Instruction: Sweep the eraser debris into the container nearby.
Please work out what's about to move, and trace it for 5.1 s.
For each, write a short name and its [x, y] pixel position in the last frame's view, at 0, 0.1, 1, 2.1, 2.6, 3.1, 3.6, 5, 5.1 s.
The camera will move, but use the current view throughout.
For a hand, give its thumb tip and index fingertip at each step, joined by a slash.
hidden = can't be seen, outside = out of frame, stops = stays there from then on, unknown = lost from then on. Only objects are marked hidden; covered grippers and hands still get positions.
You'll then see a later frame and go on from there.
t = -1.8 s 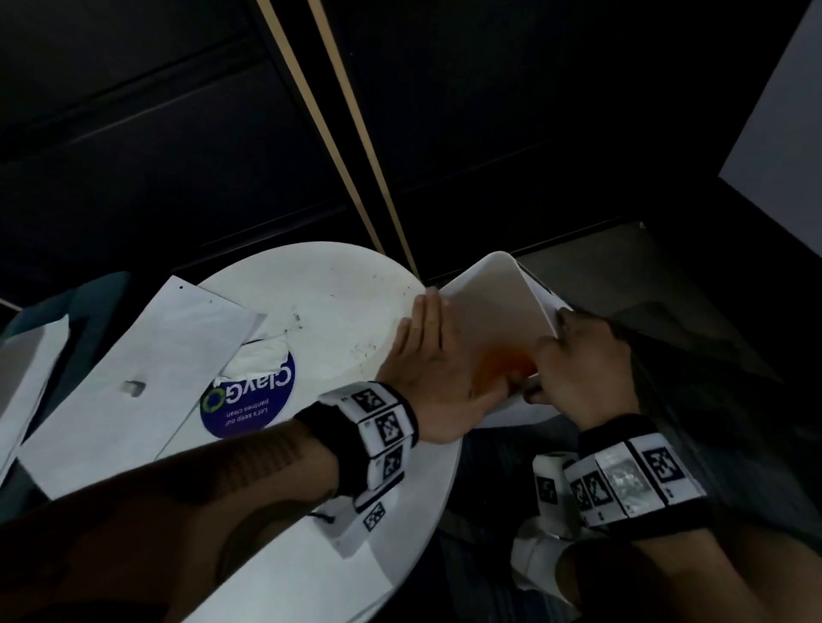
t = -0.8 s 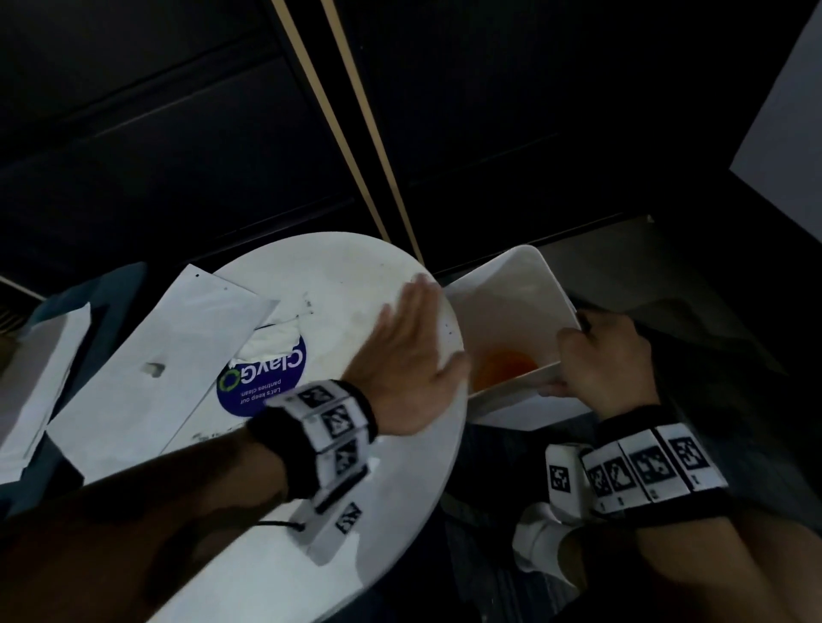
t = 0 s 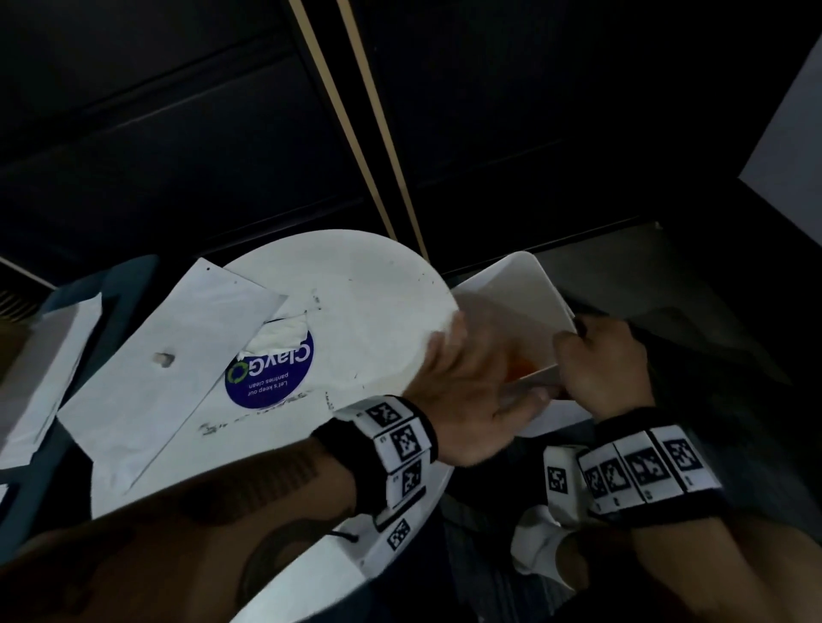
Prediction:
white plastic bin: [520, 328] [523, 330] [506, 328] [514, 335] [506, 339] [509, 340] [510, 321] [512, 309] [513, 309]
white paper sheet: [167, 366] [167, 366] [196, 294] [236, 326] [146, 378] [101, 356] [172, 302] stops
small white eraser: [163, 358] [163, 358] [210, 324] [233, 337] [155, 382] hidden hidden [151, 376] [151, 376]
left hand: [544, 394]/[506, 327] [528, 373]/[495, 307] [380, 327]/[354, 277] [184, 314]/[182, 316] [73, 395]/[74, 404] [136, 319]/[109, 317] [360, 282]/[310, 245] [493, 326]/[444, 268] [499, 325]/[460, 265]
right hand: [558, 335]/[560, 350] [563, 337]/[563, 349] [536, 321]/[545, 343] [547, 344]/[536, 342] [527, 341]/[521, 344] [537, 340]/[528, 342] [543, 327]/[529, 327] [545, 302]/[542, 320] [547, 304]/[541, 319]

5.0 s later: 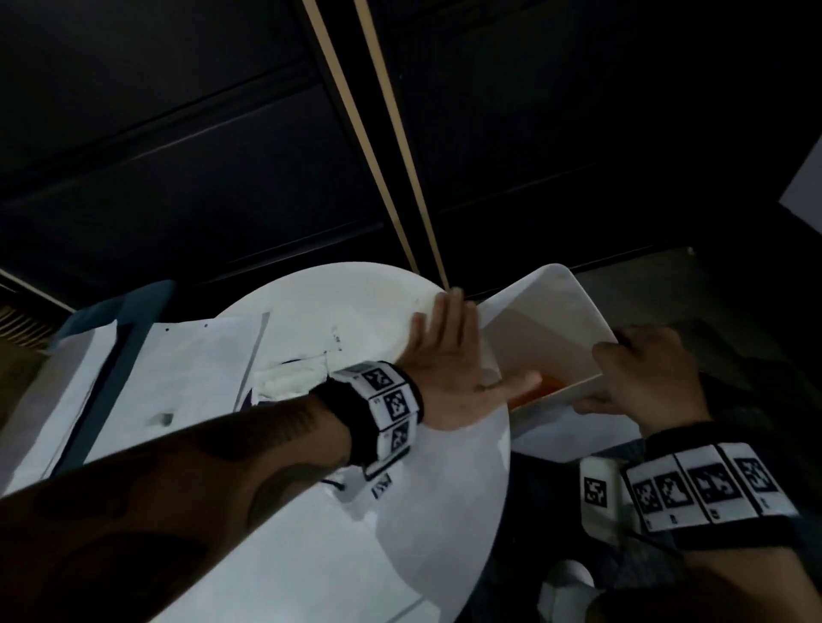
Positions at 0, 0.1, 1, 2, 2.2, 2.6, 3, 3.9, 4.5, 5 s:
white plastic bin: [555, 360] [556, 360] [590, 387] [577, 381] [576, 364] [570, 347] [574, 363] [596, 460] [595, 456] [579, 490]
left hand: [535, 380]/[475, 308] [543, 382]/[494, 307] [570, 391]/[563, 367] [502, 293]/[460, 272] [421, 327]/[342, 293] [554, 341]/[543, 311] [540, 329]/[525, 288] [500, 445]/[413, 355] [508, 415]/[462, 346] [347, 509]/[299, 400]
right hand: [594, 355]/[589, 373] [597, 357]/[588, 372] [612, 375]/[594, 383] [648, 381]/[641, 399] [631, 362]/[649, 386] [614, 349]/[608, 365] [622, 355]/[615, 371] [684, 464]/[677, 488] [663, 446]/[660, 464] [652, 486]/[652, 518]

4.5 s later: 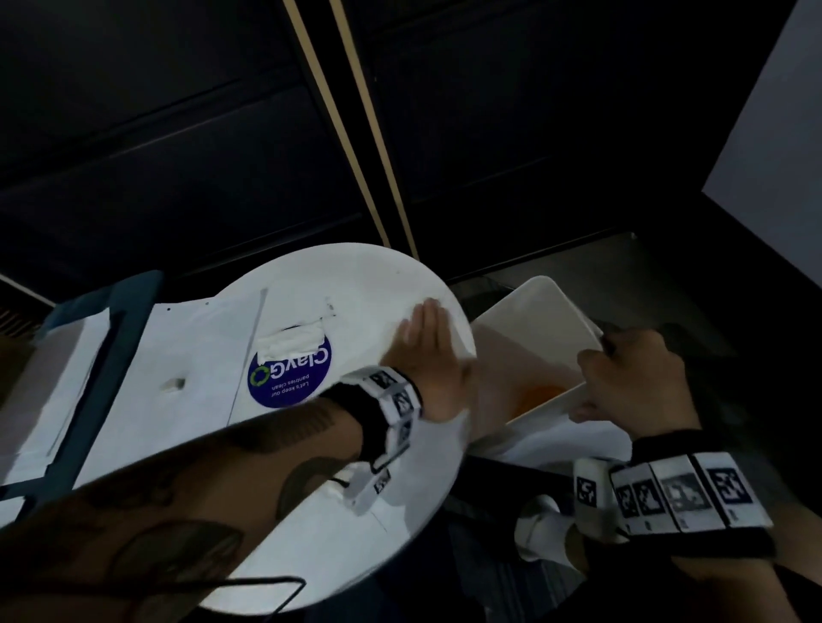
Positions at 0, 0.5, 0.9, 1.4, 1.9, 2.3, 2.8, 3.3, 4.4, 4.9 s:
white plastic bin: [539, 372] [529, 398] [531, 425] [535, 421] [543, 420] [529, 412] [526, 439] [532, 460] [521, 452] [517, 457]
left hand: [476, 354]/[438, 304] [354, 421]/[303, 354] [485, 429]/[429, 357] [482, 410]/[435, 347] [506, 408]/[508, 351] [502, 387]/[486, 322] [418, 437]/[365, 382] [439, 433]/[381, 379] [313, 434]/[249, 416] [361, 400]/[328, 365]
right hand: [585, 356]/[585, 374] [578, 386]/[579, 410] [583, 413]/[587, 430] [581, 403]/[589, 421] [579, 403]/[585, 420] [580, 402]/[579, 416] [583, 434]/[585, 440] [587, 450]/[591, 460] [574, 455]/[579, 471] [574, 451]/[566, 466]

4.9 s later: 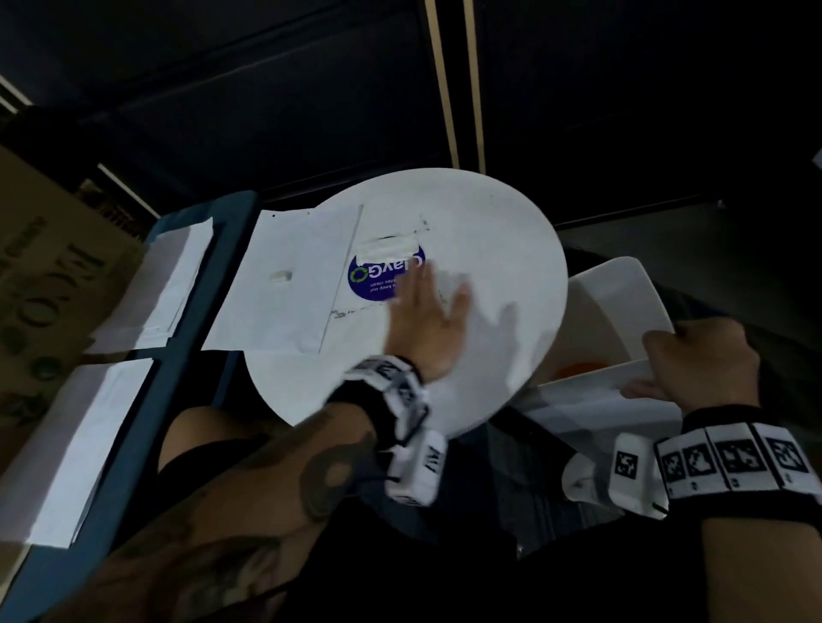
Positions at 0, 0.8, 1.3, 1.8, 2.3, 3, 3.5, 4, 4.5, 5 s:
white plastic bin: [604, 353] [610, 358] [650, 354] [643, 324] [608, 319] [599, 306] [602, 309] [602, 314] [592, 319] [591, 319]
white paper sheet: [285, 283] [285, 283] [285, 283] [285, 283] [285, 283] [372, 263] [373, 265] [362, 279] [305, 280] [299, 270]
small white eraser: [281, 276] [281, 276] [281, 276] [281, 276] [281, 276] [357, 260] [356, 265] [355, 269] [304, 273] [307, 264]
left hand: [462, 290]/[430, 263] [502, 325]/[456, 289] [617, 280]/[608, 266] [642, 295]/[632, 272] [436, 251]/[378, 236] [479, 292]/[437, 257] [383, 252]/[351, 228] [309, 271]/[283, 267] [239, 285]/[232, 294] [462, 291]/[427, 239]
right hand: [664, 348]/[652, 363] [670, 348]/[663, 362] [707, 359]/[692, 371] [666, 334]/[655, 350] [644, 325]/[632, 325] [632, 315]/[616, 307] [637, 320]/[621, 310] [636, 322]/[619, 305] [619, 330]/[601, 321] [619, 328]/[608, 322]

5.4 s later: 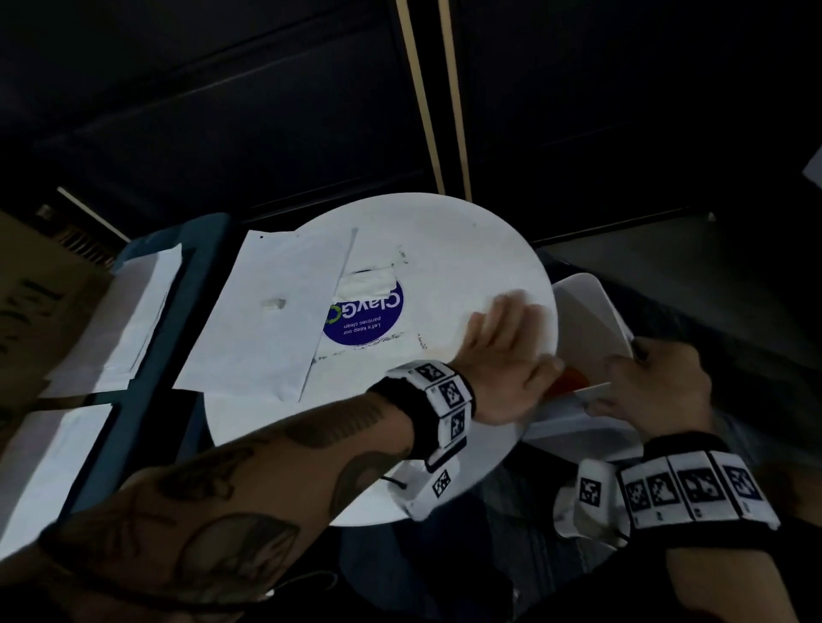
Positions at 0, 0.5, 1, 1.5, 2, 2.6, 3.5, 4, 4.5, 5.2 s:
white plastic bin: [587, 362] [596, 366] [604, 342] [598, 350] [623, 336] [594, 362] [589, 305] [625, 362] [634, 367] [639, 364]
left hand: [560, 364]/[538, 307] [585, 345]/[567, 285] [511, 282]/[463, 248] [498, 307]/[445, 263] [661, 381]/[675, 321] [531, 298]/[528, 256] [505, 252]/[475, 216] [612, 325]/[625, 312] [615, 310]/[608, 270] [614, 377]/[637, 360]
right hand: [619, 367]/[604, 371] [641, 364]/[626, 341] [678, 345]/[658, 327] [668, 352]/[648, 328] [698, 375]/[692, 366] [660, 359]/[644, 342] [643, 298]/[637, 299] [674, 360]/[652, 352] [695, 370]/[680, 367] [689, 374]/[673, 357]

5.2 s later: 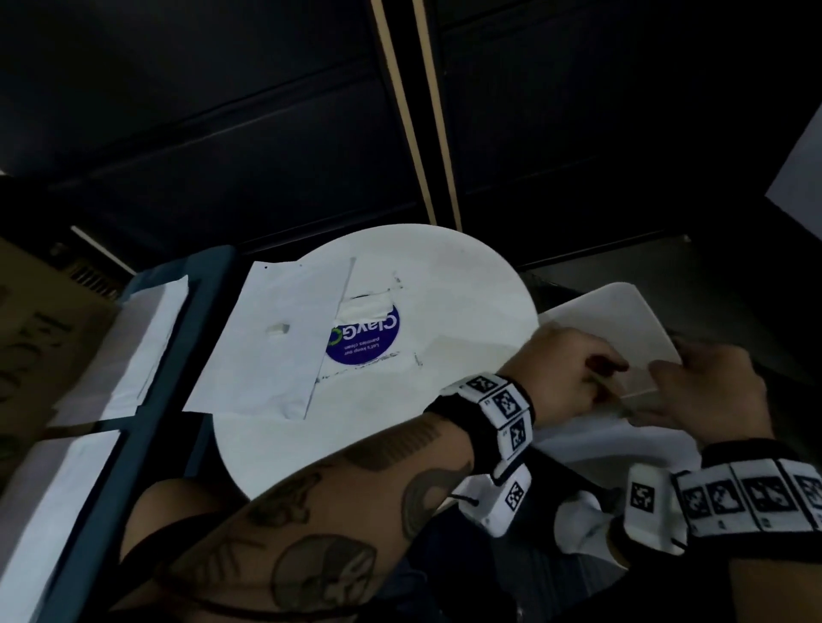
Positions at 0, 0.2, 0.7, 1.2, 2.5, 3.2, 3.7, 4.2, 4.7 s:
white plastic bin: [619, 375] [604, 384] [588, 396] [634, 400] hidden [561, 300] stops
white paper sheet: [270, 338] [270, 338] [270, 338] [270, 338] [270, 338] [270, 338] [386, 314] [426, 327] [412, 325]
small white eraser: [277, 329] [277, 329] [277, 329] [277, 329] [277, 329] [277, 329] [335, 316] [359, 322] hidden
left hand: [591, 383]/[610, 367] [508, 311]/[495, 356] [450, 419]/[385, 378] [617, 363]/[634, 345] unknown
right hand: [657, 378]/[643, 364] [653, 385]/[646, 381] [650, 403]/[627, 395] [650, 402]/[632, 402] unknown

